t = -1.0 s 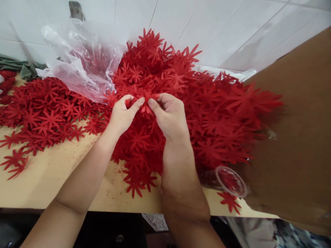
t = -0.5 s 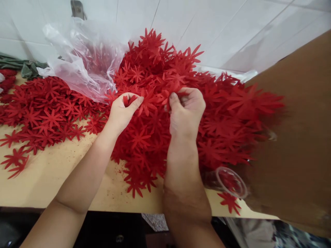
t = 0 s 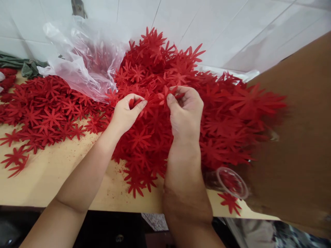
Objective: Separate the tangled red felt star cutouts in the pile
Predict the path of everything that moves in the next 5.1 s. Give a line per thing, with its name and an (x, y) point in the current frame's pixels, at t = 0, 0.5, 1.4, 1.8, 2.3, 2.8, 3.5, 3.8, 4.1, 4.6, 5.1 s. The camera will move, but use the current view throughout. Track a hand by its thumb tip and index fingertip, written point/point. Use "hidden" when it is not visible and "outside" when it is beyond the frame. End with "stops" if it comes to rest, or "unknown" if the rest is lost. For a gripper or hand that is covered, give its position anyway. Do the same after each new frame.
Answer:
stack of red felt star cutouts: (144, 101) (142, 96) (147, 103) (147, 97) (149, 101) (148, 103) (153, 103) (147, 100) (151, 109) (142, 102) (143, 98)
red felt star cutout: hidden hidden hidden hidden (164, 89) (179, 81) hidden hidden hidden hidden hidden
left hand: (148, 102)/(144, 104) (141, 101)/(141, 93) (151, 110)/(153, 107) (151, 103)/(149, 105) (155, 105)/(152, 99) (152, 98)/(149, 102) (153, 101)/(149, 105) (149, 106)/(148, 104) (161, 110)/(154, 106) (144, 97)/(141, 98) (141, 106)/(144, 89)
right hand: (168, 93)/(169, 91) (153, 100)/(159, 84) (152, 95)/(151, 104) (148, 98)/(149, 100) (158, 92)/(153, 103) (158, 90)/(153, 110) (165, 90)/(158, 104) (157, 92)/(155, 97) (169, 88)/(161, 106) (185, 81)/(170, 94) (147, 95)/(148, 95)

